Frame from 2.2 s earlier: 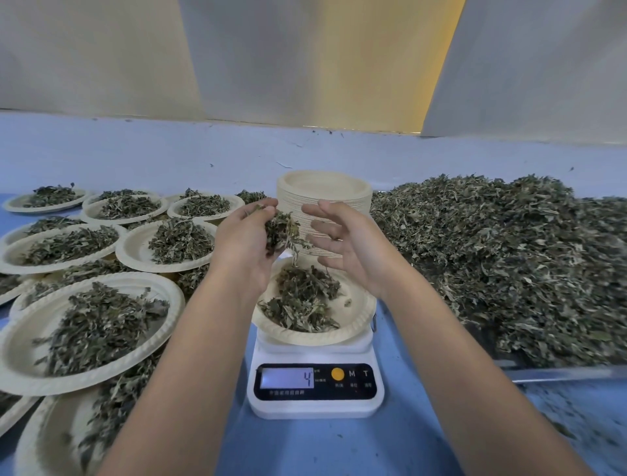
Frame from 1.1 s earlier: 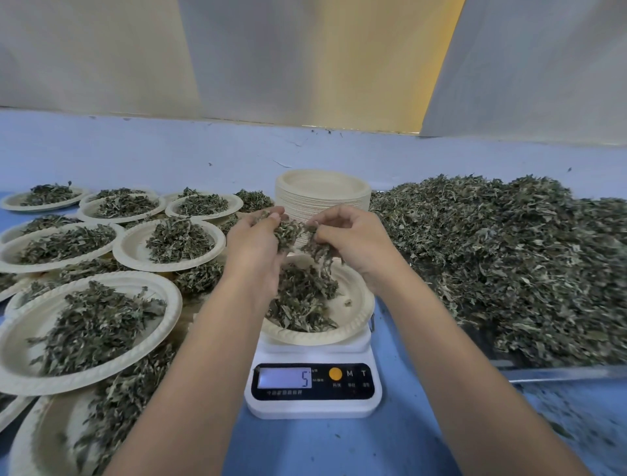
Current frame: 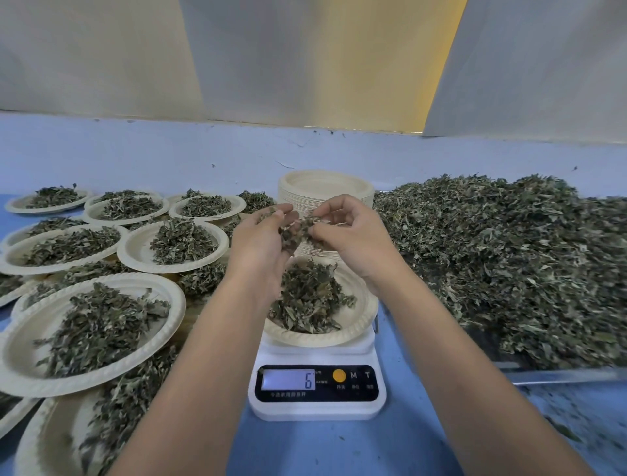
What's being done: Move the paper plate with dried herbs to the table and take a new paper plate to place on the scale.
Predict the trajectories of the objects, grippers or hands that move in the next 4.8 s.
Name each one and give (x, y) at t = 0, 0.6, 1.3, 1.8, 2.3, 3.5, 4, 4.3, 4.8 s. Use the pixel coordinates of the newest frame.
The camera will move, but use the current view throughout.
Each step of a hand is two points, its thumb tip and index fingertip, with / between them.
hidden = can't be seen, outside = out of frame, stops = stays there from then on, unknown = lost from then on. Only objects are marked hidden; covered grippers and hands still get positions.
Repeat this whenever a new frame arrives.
handful of dried herbs: (293, 234) (273, 233) (273, 234) (274, 233) (357, 212) (452, 241) hidden hidden hidden
left hand: (279, 213)/(293, 207) (262, 209)/(276, 202) (263, 209)/(275, 204) (264, 212)/(277, 206) (346, 199)/(363, 189) (447, 242)/(451, 229) (452, 236)/(468, 244) (445, 239)/(469, 248) (353, 217)/(367, 210)
right hand: (309, 231)/(313, 215) (298, 231)/(310, 228) (301, 226)/(306, 224) (309, 215)/(312, 217) (357, 198)/(354, 199) (454, 253)/(445, 228) (453, 247)/(446, 233) (449, 243)/(439, 231) (389, 225)/(377, 219)

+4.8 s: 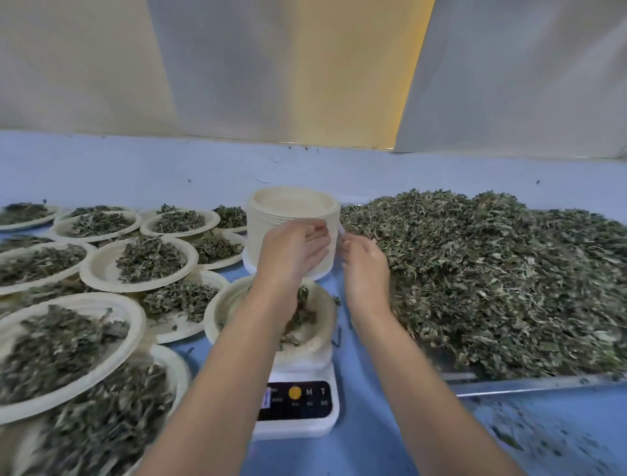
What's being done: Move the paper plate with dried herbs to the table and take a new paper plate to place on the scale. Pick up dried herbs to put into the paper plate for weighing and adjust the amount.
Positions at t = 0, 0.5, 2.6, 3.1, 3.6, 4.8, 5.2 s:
paper plate with dried herbs: (274, 316) (274, 316) outside outside outside stops
paper plate: (293, 203) (293, 203) (293, 203) (293, 203) (293, 203) (293, 203) (272, 181)
left hand: (312, 235)/(328, 228) (214, 273)/(232, 257) outside unknown
right hand: (349, 242)/(337, 236) (322, 268)/(312, 258) (50, 205)/(46, 200) unknown

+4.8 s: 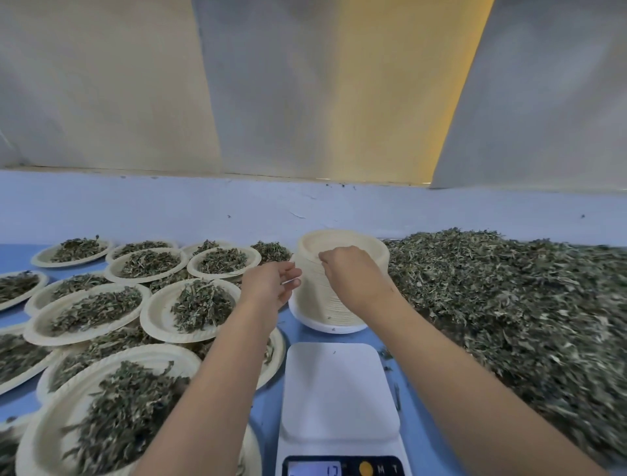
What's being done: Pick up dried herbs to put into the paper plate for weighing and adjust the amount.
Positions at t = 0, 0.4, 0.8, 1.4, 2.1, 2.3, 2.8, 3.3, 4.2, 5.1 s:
paper plate: (343, 247) (324, 231) (331, 288) (331, 374) (339, 391) stops
left hand: (283, 273)/(296, 266) (286, 237)/(294, 248) (283, 296)/(289, 292) (259, 319)/(264, 351) (277, 313)/(278, 343) (356, 325)/(374, 340) (405, 315)/(431, 333) (422, 320)/(447, 337) (411, 318)/(439, 336) (364, 310)/(384, 310)
right hand: (335, 261)/(328, 269) (329, 264)/(313, 247) (387, 264)/(392, 243) (394, 324)/(377, 342) (444, 320)/(432, 308) (441, 335)/(454, 312) (428, 335)/(427, 314) (471, 339)/(501, 319) (425, 328)/(419, 308) (472, 269)/(454, 266)

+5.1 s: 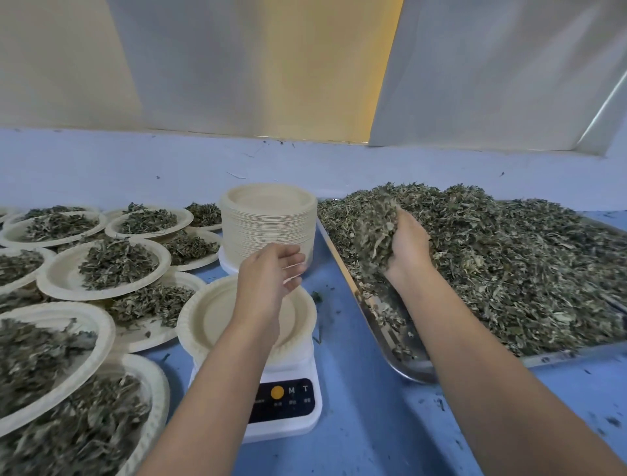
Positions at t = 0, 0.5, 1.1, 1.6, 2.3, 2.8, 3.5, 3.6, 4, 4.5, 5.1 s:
large handful of dried herbs: (375, 234) (251, 256) (240, 257) (234, 256) (212, 248) (219, 254) (221, 254) (217, 255) (217, 254) (224, 256) (217, 254)
left hand: (281, 250)/(301, 249) (201, 228)/(227, 236) (228, 232)/(244, 238) (239, 250)/(227, 237) (212, 235)/(210, 229) (225, 238)/(222, 232) (221, 237)/(219, 232) (214, 237)/(217, 232) (216, 235)/(219, 233) stops
right hand: (390, 210)/(375, 209) (257, 220)/(245, 220) (223, 275)/(228, 220) (235, 277)/(231, 215) (241, 257)/(236, 232) (217, 251)/(214, 223) (249, 234)/(241, 226) (255, 236)/(247, 228) (243, 242)/(234, 233) (229, 254)/(226, 245) (258, 235)/(246, 240)

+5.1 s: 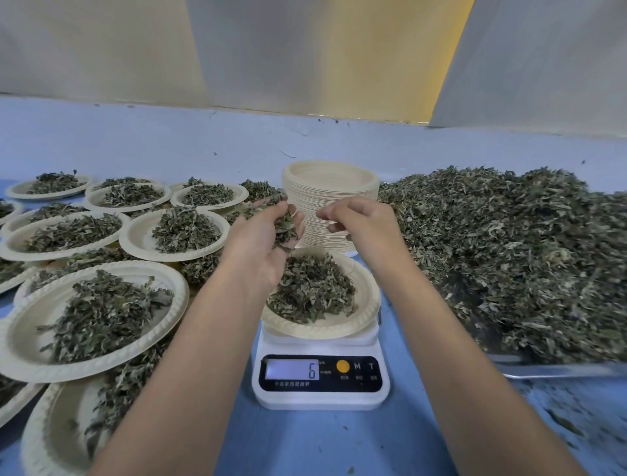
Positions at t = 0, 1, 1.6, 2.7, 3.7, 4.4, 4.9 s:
large handful of dried herbs: (282, 226) (294, 225) (280, 225) (309, 214) hidden hidden hidden
left hand: (288, 206)/(287, 203) (291, 203)/(288, 203) (273, 205)/(280, 203) (312, 194)/(316, 191) (489, 201)/(505, 212) (404, 206)/(414, 199) (254, 232)/(269, 215)
right hand: (327, 208)/(316, 211) (304, 224)/(299, 207) (330, 206)/(329, 201) (331, 188)/(315, 200) (500, 232)/(493, 214) (416, 223)/(409, 211) (368, 244)/(359, 231)

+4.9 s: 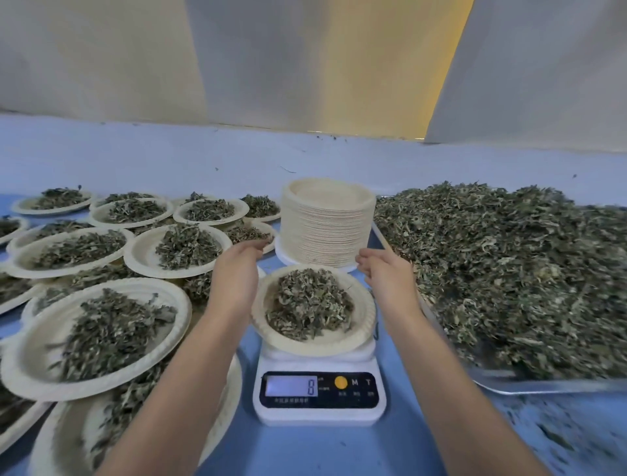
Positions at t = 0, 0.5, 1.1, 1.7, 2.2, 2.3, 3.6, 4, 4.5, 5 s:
small clump of dried herbs: hidden hidden (304, 232) (279, 252) (282, 251) (303, 253) (279, 246) (298, 252) (272, 248) (270, 245)
left hand: (255, 251)/(269, 234) (264, 249)/(278, 233) (266, 224)/(286, 224) (274, 226)/(293, 225) (274, 228)/(286, 231) (298, 230)/(311, 231) (274, 225)/(287, 220) (297, 225)/(312, 218) (268, 230)/(283, 223) (264, 227)/(282, 221)
right hand: (365, 261)/(356, 248) (285, 283)/(291, 257) (313, 226)/(311, 213) (291, 246)/(275, 217) (330, 237)/(316, 225) (337, 232)/(324, 225) (323, 242)/(318, 225) (296, 253)/(294, 236) (324, 243)/(326, 220) (319, 239)/(328, 230)

